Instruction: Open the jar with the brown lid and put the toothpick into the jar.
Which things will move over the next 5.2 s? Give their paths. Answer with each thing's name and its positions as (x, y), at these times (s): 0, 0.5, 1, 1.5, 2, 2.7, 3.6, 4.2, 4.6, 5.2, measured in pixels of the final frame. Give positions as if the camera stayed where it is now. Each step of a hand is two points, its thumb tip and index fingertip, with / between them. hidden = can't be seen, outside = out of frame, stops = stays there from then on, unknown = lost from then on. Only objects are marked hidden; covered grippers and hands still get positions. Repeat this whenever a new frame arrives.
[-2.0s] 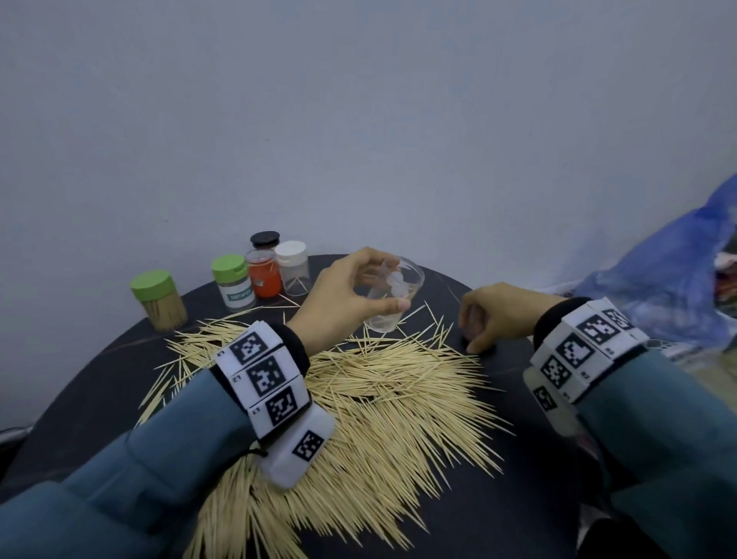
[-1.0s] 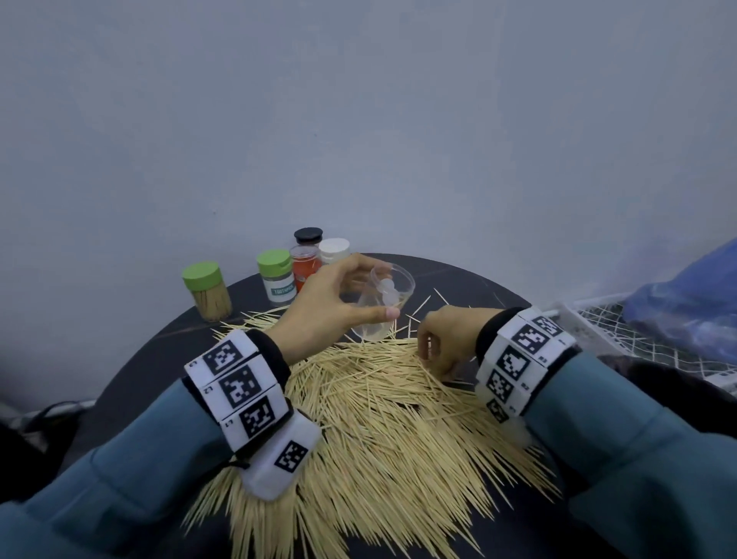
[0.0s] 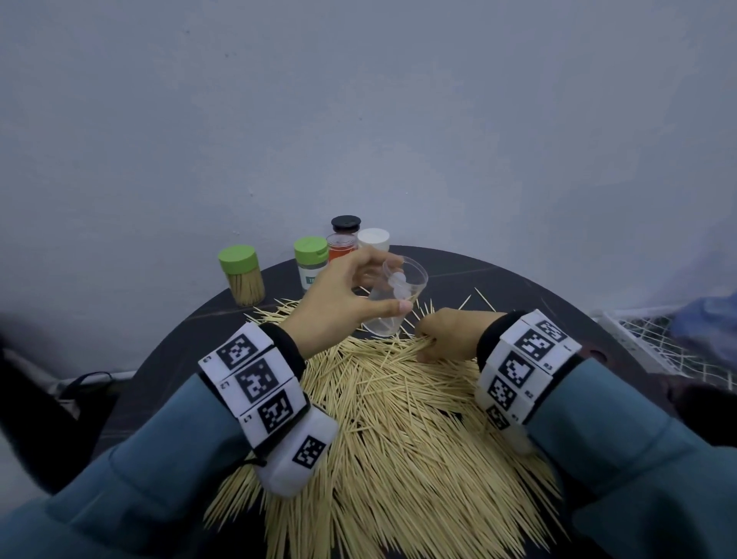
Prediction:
clear plastic jar: (395, 296) (384, 291) (370, 285) (356, 294) (388, 319) (372, 300) (363, 296) (360, 297) (352, 296) (353, 308)
bunch of toothpicks: (415, 343) (416, 328) (416, 312) (425, 255) (422, 245) (380, 286) (372, 292) (368, 292) (362, 289) (361, 303)
bunch of toothpicks: hidden hidden hidden hidden hidden hidden hidden (398, 332) (393, 323) (412, 253)
left hand: (411, 305)/(405, 260) (400, 299)/(394, 255) (386, 289)/(378, 247) (375, 299)/(364, 262) (407, 325)/(405, 286) (391, 303)/(391, 259) (378, 308)/(378, 263) (372, 311)/(370, 264) (367, 310)/(365, 262) (369, 319)/(370, 274)
right hand: (413, 349)/(414, 333) (422, 329)/(431, 349) (402, 315)/(413, 331) (409, 246)/(410, 254) (415, 222)/(407, 224) (386, 253)/(368, 256) (380, 369)/(392, 344) (386, 331)/(391, 352) (381, 317)/(377, 331) (401, 237)/(396, 243)

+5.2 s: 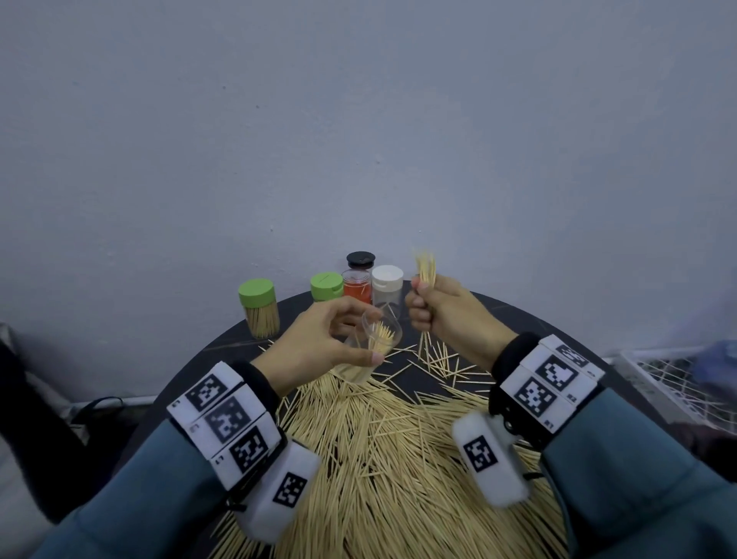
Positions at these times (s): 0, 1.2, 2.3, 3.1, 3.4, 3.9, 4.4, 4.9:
clear plastic jar: (367, 348) (381, 348) (380, 348) (394, 358) (393, 360) (383, 352) (383, 365) (394, 361)
bunch of toothpicks: (426, 295) (392, 330) hidden hidden hidden hidden hidden hidden
bunch of toothpicks: hidden hidden hidden (449, 399) (445, 381) (437, 358) (438, 283) (426, 291)
left hand: (383, 360)/(384, 314) (395, 349)/(396, 307) (396, 351)/(392, 309) (410, 362)/(410, 318) (410, 364)/(410, 320) (400, 356)/(400, 314) (405, 371)/(404, 324) (412, 369)/(411, 324)
right hand: (416, 279)/(411, 285) (398, 302)/(385, 315) (417, 307)/(397, 299) (446, 409)/(446, 389) (438, 389)/(443, 381) (421, 346)/(418, 359) (434, 259)/(427, 259) (421, 268)/(412, 267)

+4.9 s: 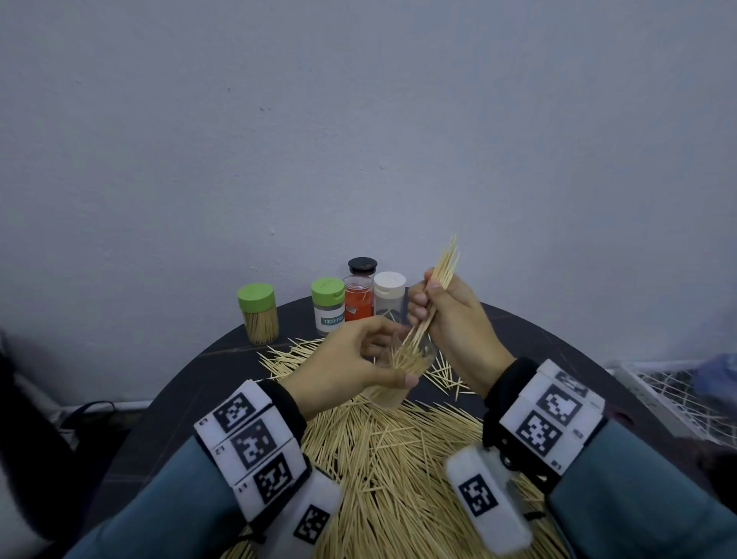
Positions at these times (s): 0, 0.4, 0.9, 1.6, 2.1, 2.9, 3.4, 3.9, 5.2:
clear plastic jar: (398, 371) (390, 354) (390, 352) (389, 355) (377, 342) (385, 352) (384, 352) (381, 350) (391, 359)
bunch of toothpicks: (432, 300) (407, 312) (397, 337) hidden hidden hidden hidden hidden hidden
bunch of toothpicks: hidden hidden hidden hidden hidden hidden (445, 399) (445, 389) (412, 317)
left hand: (417, 379)/(416, 333) (408, 351)/(404, 308) (406, 351)/(403, 306) (412, 382)/(421, 328) (395, 363)/(393, 314) (402, 377)/(401, 326) (401, 376)/(400, 325) (398, 373)/(399, 323) (410, 355)/(409, 322)
right hand: (427, 276)/(418, 275) (399, 301)/(377, 289) (403, 298)/(386, 316) (396, 346)/(382, 314) (409, 305)/(396, 302) (438, 441)/(443, 410) (436, 413)/(440, 398) (425, 375)/(427, 394) (409, 296)/(388, 293)

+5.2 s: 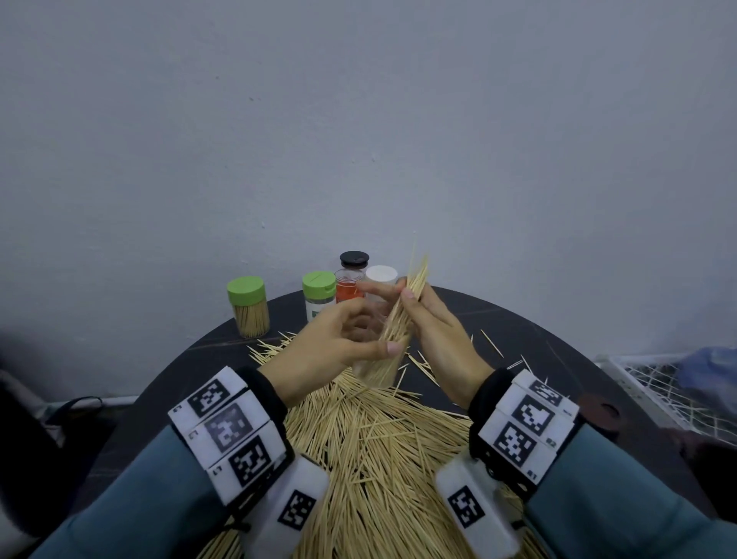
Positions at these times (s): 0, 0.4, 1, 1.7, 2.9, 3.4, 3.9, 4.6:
clear plastic jar: (381, 352) (381, 349) (379, 347) (368, 340) (371, 343) (368, 340) (367, 344) (378, 348)
bunch of toothpicks: (403, 309) (391, 330) (388, 333) hidden hidden hidden hidden hidden
bunch of toothpicks: hidden hidden hidden hidden (412, 412) (424, 388) (436, 290) (403, 304)
left hand: (400, 347)/(400, 314) (398, 349)/(399, 309) (396, 351)/(399, 293) (385, 346)/(383, 300) (388, 355)/(386, 308) (388, 352)/(384, 304) (386, 350)/(385, 305) (398, 344)/(399, 305)
right hand: (400, 288)/(378, 285) (389, 313)/(381, 305) (403, 283)/(366, 300) (416, 282)/(389, 288) (413, 417)/(405, 400) (409, 379)/(408, 393) (425, 277)/(419, 275) (392, 289)/(380, 287)

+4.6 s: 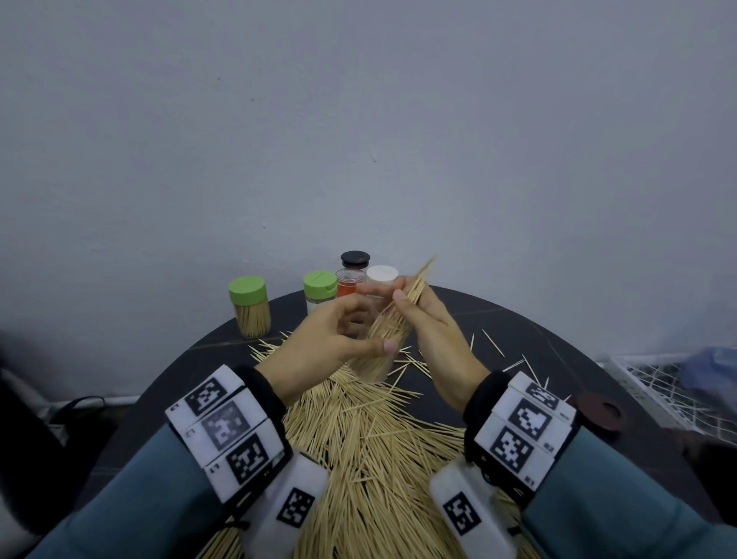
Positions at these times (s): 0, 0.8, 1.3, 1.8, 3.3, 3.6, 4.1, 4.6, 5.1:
clear plastic jar: (379, 347) (373, 340) (366, 334) (354, 315) (310, 284) (315, 288) (328, 299) stops
bunch of toothpicks: (403, 303) (384, 316) hidden hidden hidden hidden hidden hidden hidden
bunch of toothpicks: hidden hidden hidden hidden hidden hidden (353, 392) (351, 389) (382, 370)
left hand: (398, 343)/(399, 305) (389, 330)/(384, 292) (385, 331)/(378, 291) (372, 337)/(366, 286) (327, 299)/(321, 254) (333, 300)/(326, 254) (346, 309)/(341, 262) (346, 311)/(343, 263) (349, 314)/(344, 268)
right hand: (393, 288)/(380, 286) (397, 285)/(367, 285) (391, 296)/(370, 280) (381, 312)/(383, 303) (312, 368)/(319, 345) (329, 373)/(338, 357) (338, 406)/(364, 380) (345, 393)/(359, 382) (371, 368)/(374, 383)

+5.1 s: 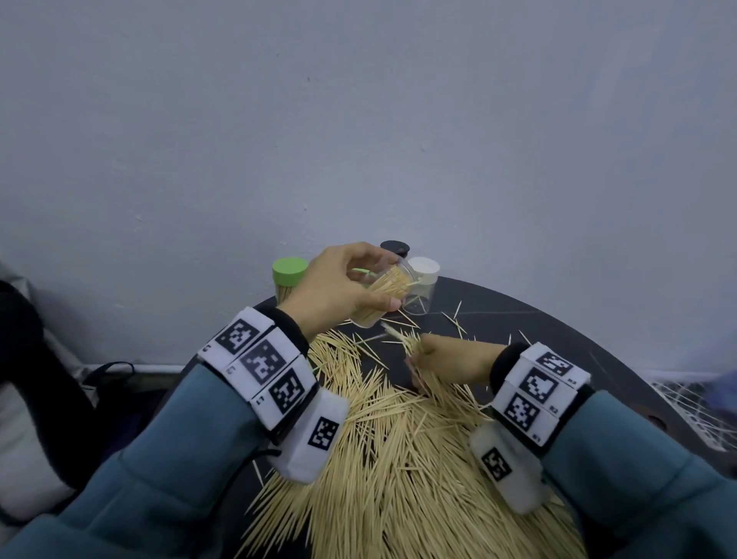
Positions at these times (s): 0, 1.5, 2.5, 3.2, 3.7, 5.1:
clear plastic jar: (383, 292) (430, 333) (411, 325) (405, 315) (401, 305) (390, 285)
bunch of toothpicks: (424, 362) (458, 283) (419, 308) hidden hidden hidden
left hand: (404, 304)/(402, 257) (448, 329)/(458, 277) (433, 325)/(428, 289) (428, 342)/(430, 287) (418, 328)/(414, 279) (412, 306)/(406, 255)
right hand: (412, 359)/(415, 375) (458, 266)/(444, 267) (429, 289)/(409, 273) (420, 309)/(425, 310) (437, 305)/(439, 303) (417, 379)/(420, 389)

